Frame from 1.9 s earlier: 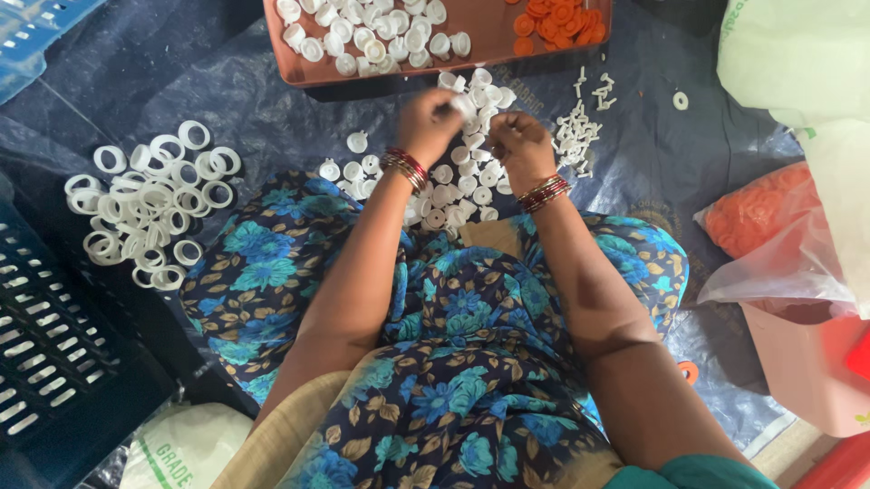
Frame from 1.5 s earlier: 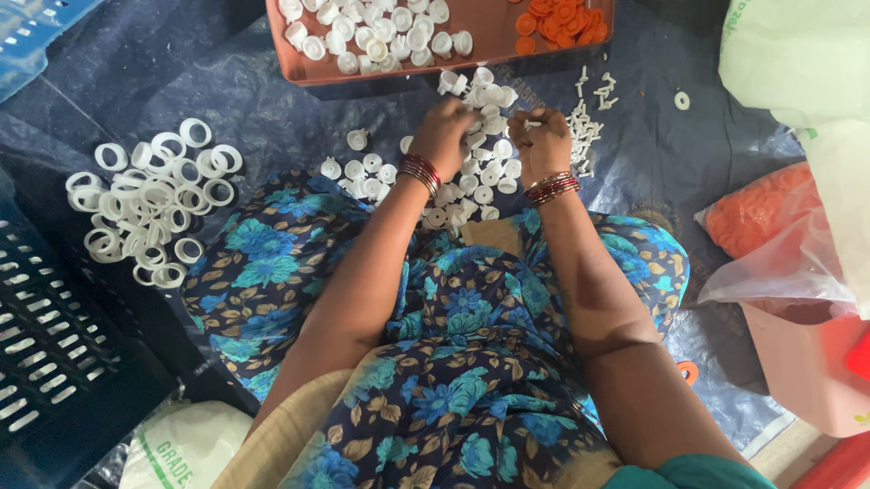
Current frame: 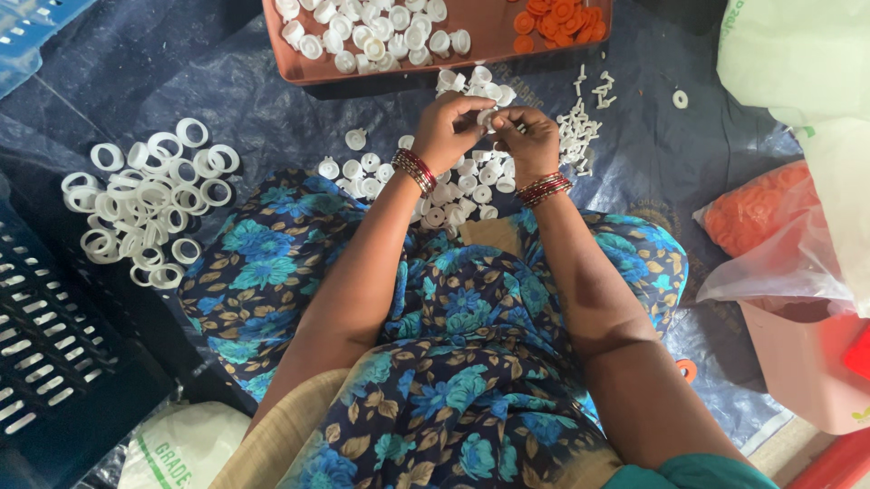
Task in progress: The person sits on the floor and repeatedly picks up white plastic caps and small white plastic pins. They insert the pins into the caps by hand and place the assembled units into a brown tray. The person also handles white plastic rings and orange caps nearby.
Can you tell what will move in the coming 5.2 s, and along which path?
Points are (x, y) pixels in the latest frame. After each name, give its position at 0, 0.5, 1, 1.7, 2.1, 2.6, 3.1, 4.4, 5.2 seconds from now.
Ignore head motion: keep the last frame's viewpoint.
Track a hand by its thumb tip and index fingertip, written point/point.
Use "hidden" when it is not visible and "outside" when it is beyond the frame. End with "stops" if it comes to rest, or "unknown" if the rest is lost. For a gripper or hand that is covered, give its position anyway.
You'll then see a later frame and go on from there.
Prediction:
white plastic cap: (488, 121) (434, 58) hidden hidden hidden hidden hidden hidden hidden
white plastic cap: hidden hidden hidden hidden hidden hidden hidden (450, 115) (471, 116)
handful of small white pins: hidden hidden hidden hidden hidden hidden hidden (608, 110) (532, 141)
left hand: (483, 129)/(491, 103) (441, 79)/(420, 51) (458, 141)/(464, 138) (469, 110)/(472, 105) (479, 127)/(481, 113) (482, 130)/(482, 118) (479, 117)/(477, 110) (455, 119)/(455, 108) (464, 114)/(477, 106)
right hand: (496, 120)/(497, 119) (511, 114)/(510, 106) (508, 109)/(499, 112) (495, 120)/(496, 114) (501, 117)/(500, 116) (502, 116)/(503, 114) (501, 113)/(503, 109) (629, 69)/(614, 86) (537, 112)/(532, 113)

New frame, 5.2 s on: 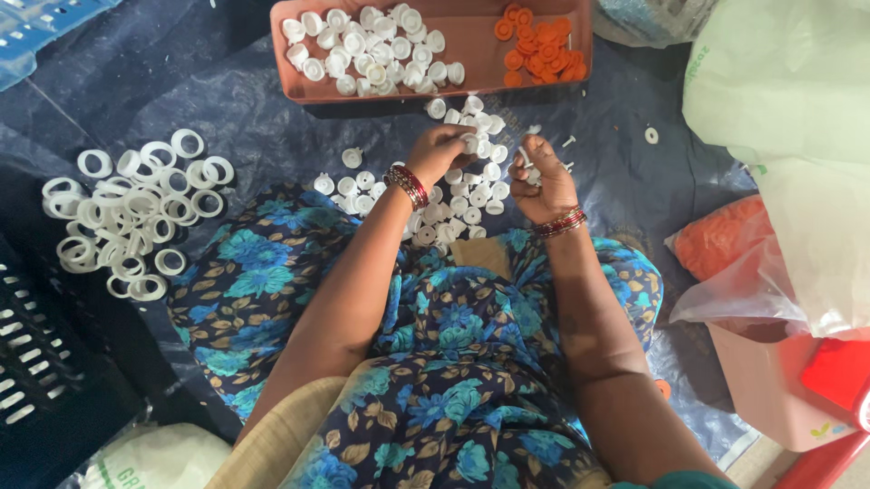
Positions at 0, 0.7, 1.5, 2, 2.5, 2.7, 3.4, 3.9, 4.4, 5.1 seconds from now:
white plastic cap: (469, 143) (488, 148) (484, 143) hidden hidden hidden hidden hidden hidden hidden
white plastic cap: (435, 109) (435, 109) (435, 109) (435, 109) (435, 109) (445, 110) (460, 132) (457, 144) (478, 150) (490, 148)
handful of small white pins: (529, 168) (515, 157) (516, 161) (520, 177) (517, 173) (517, 173) (515, 174) (513, 175) (513, 169) (520, 162)
left hand: (464, 140)/(475, 134) (479, 143)/(491, 139) (477, 141)/(481, 136) (437, 119)/(438, 94) (436, 138)/(429, 125) (438, 142)/(441, 107) (447, 145)/(454, 117) (453, 151)/(460, 134) (475, 154)/(474, 146) (490, 156)/(491, 140)
right hand: (534, 142)/(529, 143) (504, 159)/(504, 150) (504, 158)/(502, 151) (515, 152)/(512, 147) (507, 158)/(503, 153) (504, 159)/(501, 154) (500, 162)/(497, 158) (498, 163)/(497, 157) (493, 168)/(492, 162) (498, 159)/(500, 154)

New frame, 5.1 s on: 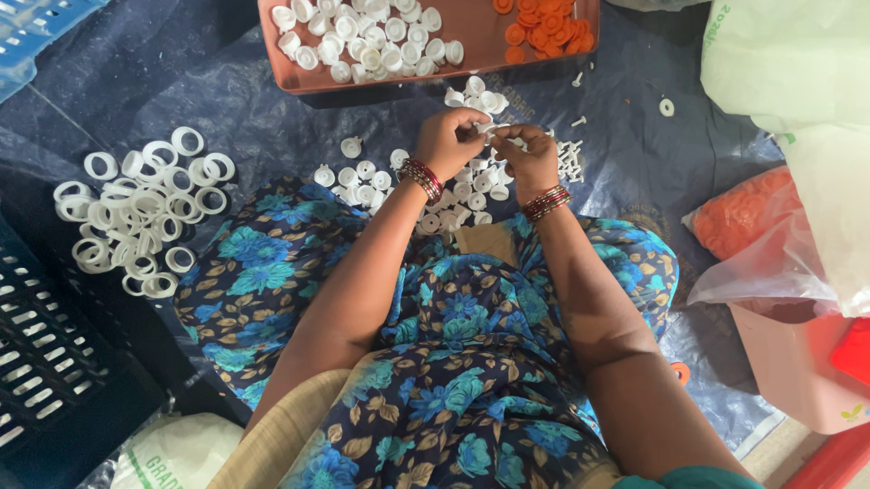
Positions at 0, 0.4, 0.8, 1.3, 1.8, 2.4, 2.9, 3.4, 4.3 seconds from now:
white plastic cap: hidden hidden hidden (462, 138) (484, 129) (487, 129) (488, 129) (437, 76) hidden
left hand: (486, 138)/(486, 121) (484, 138)/(483, 124) (430, 88)/(421, 80) (471, 146)/(462, 133) (476, 132)/(486, 121) (478, 126)/(486, 119) (479, 130)/(489, 119) (442, 91)/(429, 71) (473, 127)/(469, 126)
right hand: (494, 140)/(496, 135) (495, 140)/(502, 139) (515, 135)/(511, 125) (502, 142)/(501, 131) (504, 136)/(499, 131) (496, 139)/(494, 132) (500, 140)/(497, 139) (511, 133)/(509, 133) (507, 128)/(495, 127)

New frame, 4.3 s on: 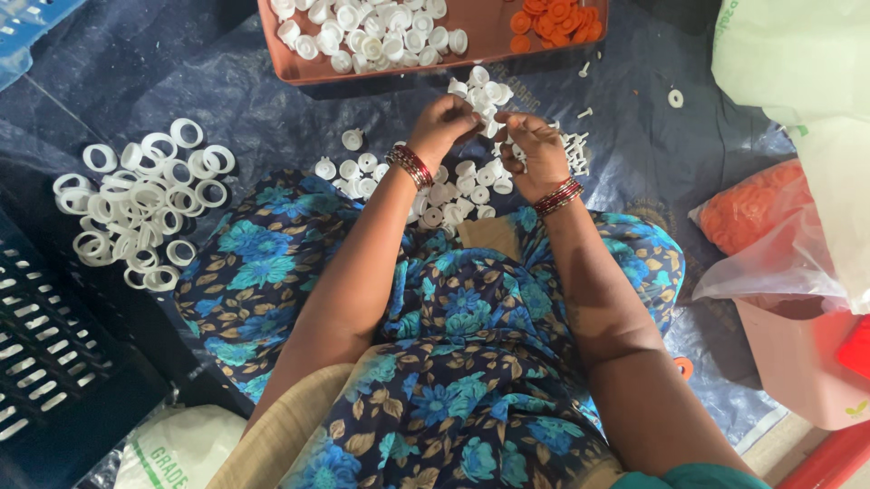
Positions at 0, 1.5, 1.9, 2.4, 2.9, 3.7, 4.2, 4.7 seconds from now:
white plastic cap: (487, 122) (486, 123) (488, 127) (467, 93) hidden hidden hidden hidden
left hand: (476, 118)/(472, 117) (481, 133)/(490, 110) (492, 137)/(498, 113) (466, 96)/(466, 74) (447, 127)/(469, 82) (478, 114)/(488, 103) stops
right hand: (510, 119)/(498, 118) (502, 124)/(498, 125) (501, 129)/(495, 124) (517, 121)/(511, 124) (524, 121)/(516, 115) (506, 123)/(498, 121) (494, 134)/(493, 125) (497, 131)/(496, 129)

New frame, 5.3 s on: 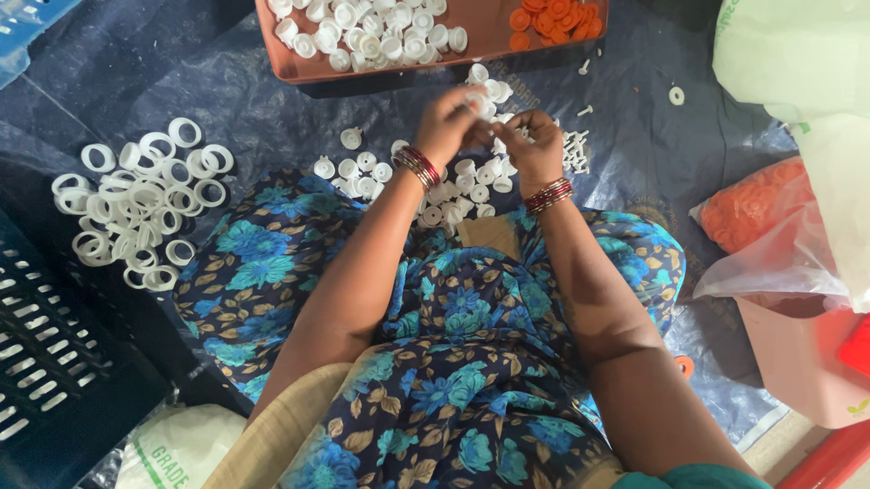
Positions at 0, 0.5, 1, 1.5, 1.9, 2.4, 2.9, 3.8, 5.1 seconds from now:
handful of white plastic caps: hidden hidden hidden (410, 105) (416, 139) (461, 143) (464, 144) (434, 128) (459, 136)
handful of small white pins: (522, 133) (537, 143) (532, 128) (527, 113) (542, 146) (514, 152) (507, 145) (499, 85) (498, 161)
left hand: (473, 103)/(482, 90) (389, 113)/(348, 103) (415, 131)/(380, 107) (419, 101)/(405, 94) (398, 118)/(417, 125) (458, 127)/(460, 124) (467, 141)/(467, 126) (450, 127)/(432, 113) (466, 149)/(463, 121)
right hand: (497, 128)/(510, 130) (534, 110)/(532, 120) (506, 77)/(504, 87) (524, 91)/(516, 82) (540, 118)/(532, 113) (500, 134)/(496, 126) (478, 145)/(477, 142) (496, 64)/(488, 56) (498, 141)/(485, 133)

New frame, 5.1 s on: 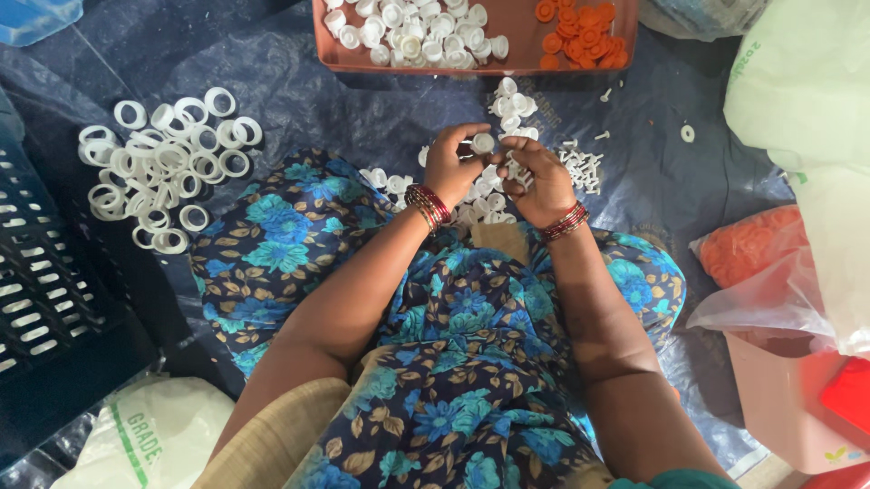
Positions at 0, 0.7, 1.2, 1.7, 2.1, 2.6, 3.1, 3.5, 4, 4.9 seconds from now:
handful of white plastic caps: hidden hidden hidden hidden hidden hidden (473, 152) (485, 142) (486, 141) (498, 136)
handful of small white pins: (517, 171) (523, 169) (527, 160) (519, 174) (533, 169) (543, 169) stops
left hand: (486, 156)/(487, 128) (481, 160)/(495, 135) (482, 162)/(500, 140) (484, 144)/(486, 118) (452, 93)/(416, 48) (476, 228)/(486, 168) (484, 161)/(482, 148) (480, 120)/(515, 115) (488, 133)/(507, 120) (495, 130)/(509, 120)
right hand: (519, 152)/(508, 142) (514, 150)/(508, 143) (504, 156)/(506, 148) (514, 148)/(512, 148) (534, 139)/(531, 146) (546, 135)/(540, 146) (551, 138)/(542, 140) (551, 141)/(543, 138) (549, 139)/(536, 137) (553, 135)/(528, 142)

